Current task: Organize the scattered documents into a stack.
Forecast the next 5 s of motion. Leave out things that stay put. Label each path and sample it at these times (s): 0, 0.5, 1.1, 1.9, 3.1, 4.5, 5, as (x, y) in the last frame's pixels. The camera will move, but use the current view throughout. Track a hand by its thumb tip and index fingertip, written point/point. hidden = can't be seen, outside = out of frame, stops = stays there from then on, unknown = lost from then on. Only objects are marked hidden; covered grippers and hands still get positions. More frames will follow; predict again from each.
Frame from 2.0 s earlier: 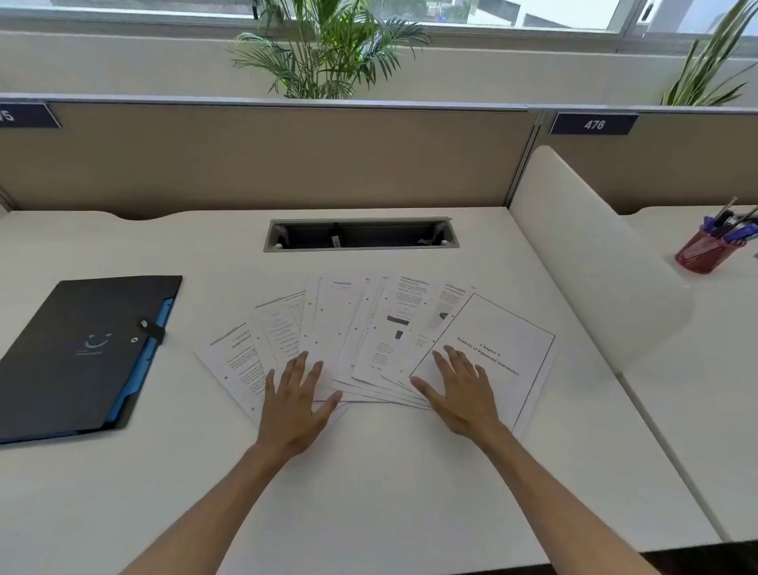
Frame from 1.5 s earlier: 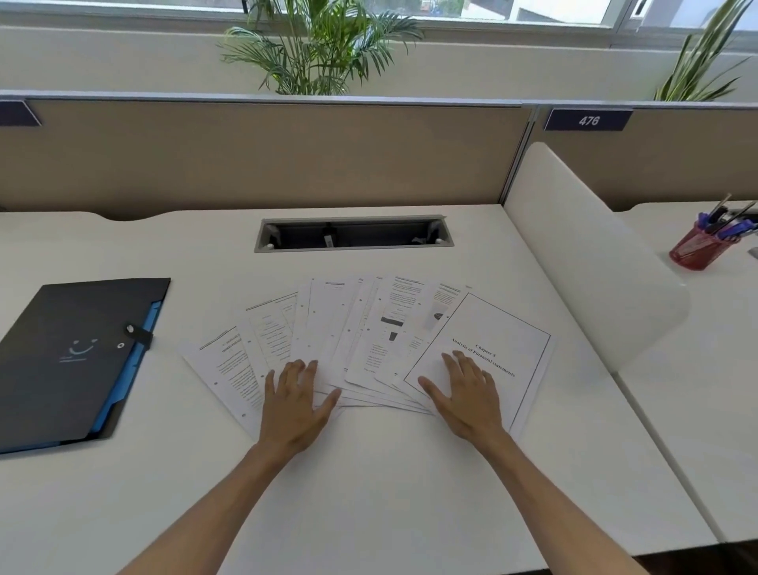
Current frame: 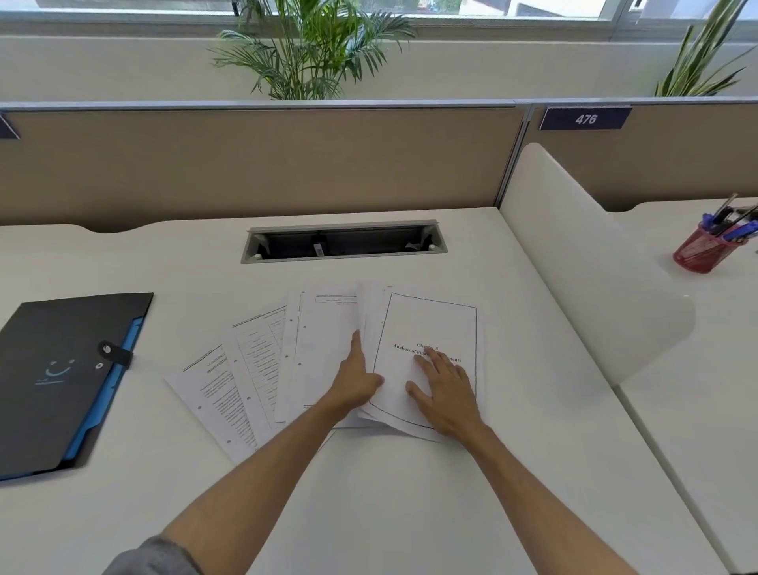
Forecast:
stack of white printed documents: (415, 359) (404, 340) (371, 367) (359, 371) (340, 309) (356, 330) (348, 320)
left hand: (380, 379)/(356, 333) (355, 377)/(355, 346) (324, 379)/(317, 365) (316, 369)/(308, 355) (292, 318)/(296, 297) (323, 322)/(315, 298) (314, 322)/(315, 316)
right hand: (412, 381)/(418, 354) (442, 343)/(463, 345) (404, 362)/(406, 352) (394, 367)/(420, 329) (384, 315)/(383, 313) (390, 314)/(394, 316) (389, 335)/(392, 347)

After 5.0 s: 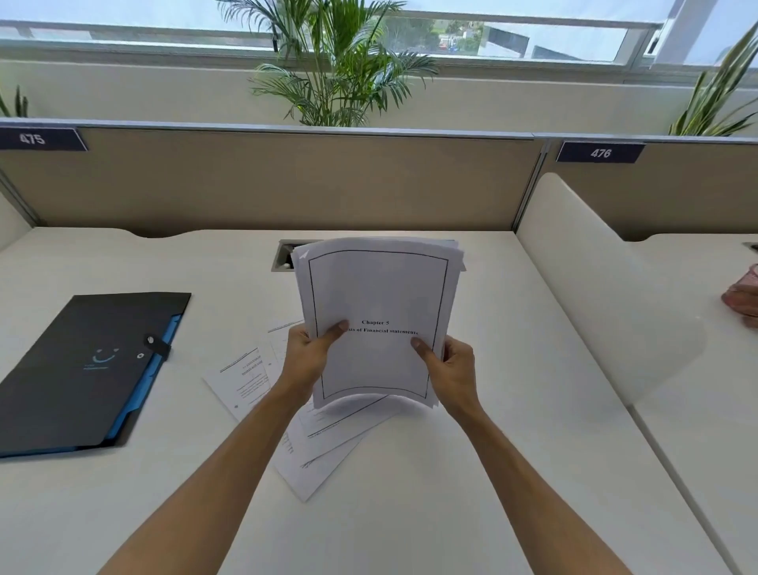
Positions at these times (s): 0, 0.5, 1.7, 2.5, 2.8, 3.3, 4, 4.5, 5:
stack of white printed documents: (377, 322) (365, 346) (389, 360) (375, 350) (374, 329) (366, 317) (373, 332) (377, 332) (379, 332)
left hand: (346, 322)/(347, 317) (324, 343)/(323, 334) (303, 403)/(233, 381) (306, 370)/(311, 357) (311, 356)/(322, 340) (317, 320)/(326, 314) (345, 323)/(343, 303) (347, 289)/(346, 272) (347, 303)/(348, 295)
right hand: (414, 338)/(415, 350) (419, 345)/(413, 343) (439, 363)/(432, 362) (430, 358)/(425, 354) (431, 342)/(424, 337) (417, 334)/(414, 323) (403, 311)/(415, 297) (418, 274)/(430, 264) (411, 298)/(416, 293)

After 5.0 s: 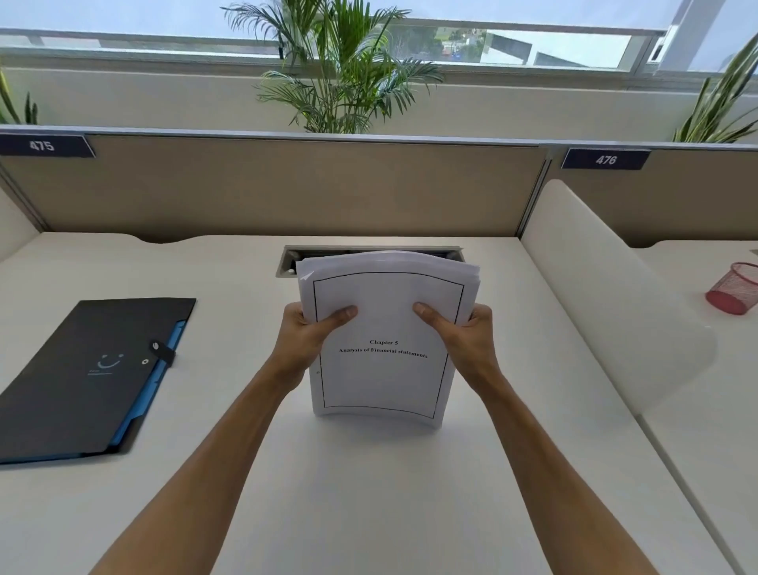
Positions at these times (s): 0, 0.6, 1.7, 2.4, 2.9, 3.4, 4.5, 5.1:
stack of white printed documents: (385, 340) (385, 343) (351, 307) (363, 330) (365, 342) (371, 329) (371, 297) (368, 311)
left hand: (353, 311)/(353, 302) (354, 333)/(358, 329) (304, 313)/(304, 303) (310, 343)/(309, 330) (312, 363)/(315, 361) (304, 337)/(308, 341) (321, 267)/(262, 215) (325, 313)/(334, 317)
right hand: (417, 306)/(422, 301) (414, 329)/(415, 331) (410, 340)/(409, 338) (422, 343)/(420, 357) (415, 362)/(415, 362) (422, 322)/(432, 327) (401, 290)/(406, 294) (395, 318)/(399, 332)

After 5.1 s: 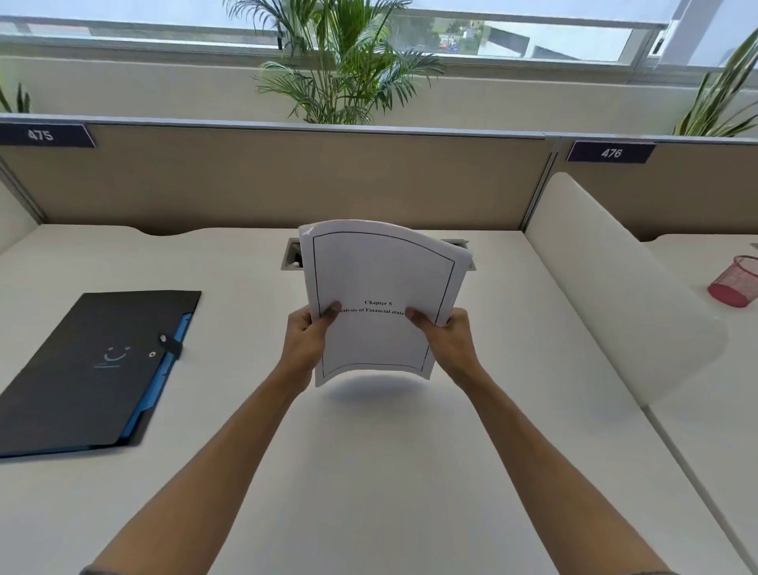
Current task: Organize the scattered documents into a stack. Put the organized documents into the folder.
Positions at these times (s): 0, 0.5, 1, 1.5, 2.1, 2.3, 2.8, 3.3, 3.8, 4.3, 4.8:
stack of white printed documents: (380, 302) (381, 317) (377, 327) (376, 372) (373, 378) stops
black and blue smiley folder: (102, 368) (102, 368) (102, 368) (102, 368) (102, 368) (102, 368) (102, 368) (102, 368) (102, 368) (102, 368) (120, 370)
left hand: (338, 304)/(346, 308) (345, 330)/(354, 336) (346, 331)/(344, 321) (323, 367)/(329, 361) (316, 374)/(317, 373) (310, 371)/(305, 365) (285, 358)/(277, 341) (201, 358)/(195, 343) (94, 365)/(82, 352) (39, 397)/outside (65, 400)/(18, 400)
right hand: (407, 310)/(411, 324) (404, 329)/(410, 351) (414, 328)/(421, 320) (408, 365)/(423, 355) (417, 367)/(435, 376) (422, 364)/(429, 365) (385, 346)/(389, 343) (253, 365)/(263, 354) (159, 374)/(182, 355) (126, 382)/(163, 363) (152, 386)/(180, 373)

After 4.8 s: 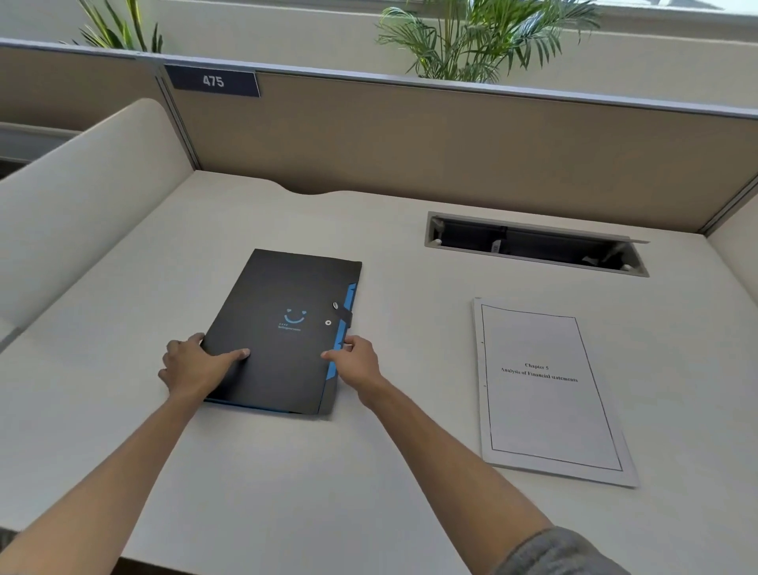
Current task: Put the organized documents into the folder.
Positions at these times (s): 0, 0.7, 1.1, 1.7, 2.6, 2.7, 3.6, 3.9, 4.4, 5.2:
stack of white printed documents: (546, 387) (546, 387) (546, 387) (546, 387) (546, 387) (546, 387) (546, 387) (545, 366) (538, 357) (538, 364)
black and blue smiley folder: (284, 328) (361, 341) (378, 348) stops
left hand: (247, 351)/(205, 342) (321, 367)/(288, 355) (337, 374)/(306, 368) (407, 382)/(390, 353) (477, 421)/(478, 412) (475, 423)/(483, 423) (499, 403)/(492, 383) (493, 391)/(487, 373) (480, 383)/(487, 370) (442, 376)/(403, 334)
right hand: (326, 353)/(343, 342) (416, 370)/(427, 347) (436, 376)/(442, 358) (494, 366)/(497, 356) (557, 399)/(554, 379) (563, 400)/(562, 375) (565, 405)/(568, 379) (606, 378)/(623, 373) (586, 383)/(578, 376) (592, 391)/(582, 385)

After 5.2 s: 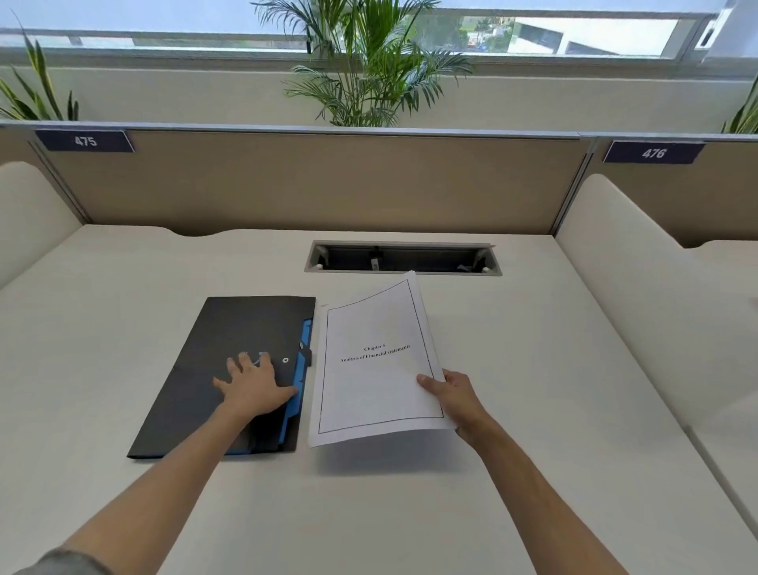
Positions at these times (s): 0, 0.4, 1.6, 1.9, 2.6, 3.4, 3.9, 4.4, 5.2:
stack of white printed documents: (377, 363) (368, 369) (335, 363) (342, 371) hidden hidden hidden hidden hidden
black and blue smiley folder: (237, 372) (229, 373) (260, 377) (275, 381) (293, 385) stops
left hand: (297, 388)/(263, 354) (273, 366)/(270, 334) (297, 362)/(298, 365) (315, 368)/(318, 368) (340, 374)/(343, 374) (355, 391)/(342, 392) (344, 399)/(341, 386) (345, 407)/(332, 372) (309, 401)/(311, 377)
right hand: (419, 379)/(412, 376) (412, 381)/(405, 377) (361, 376)/(358, 373) (347, 384)/(346, 394) (320, 405)/(323, 405) (367, 407)/(355, 403) (353, 369)/(349, 354) (349, 377)/(342, 373) (344, 386)/(344, 380)

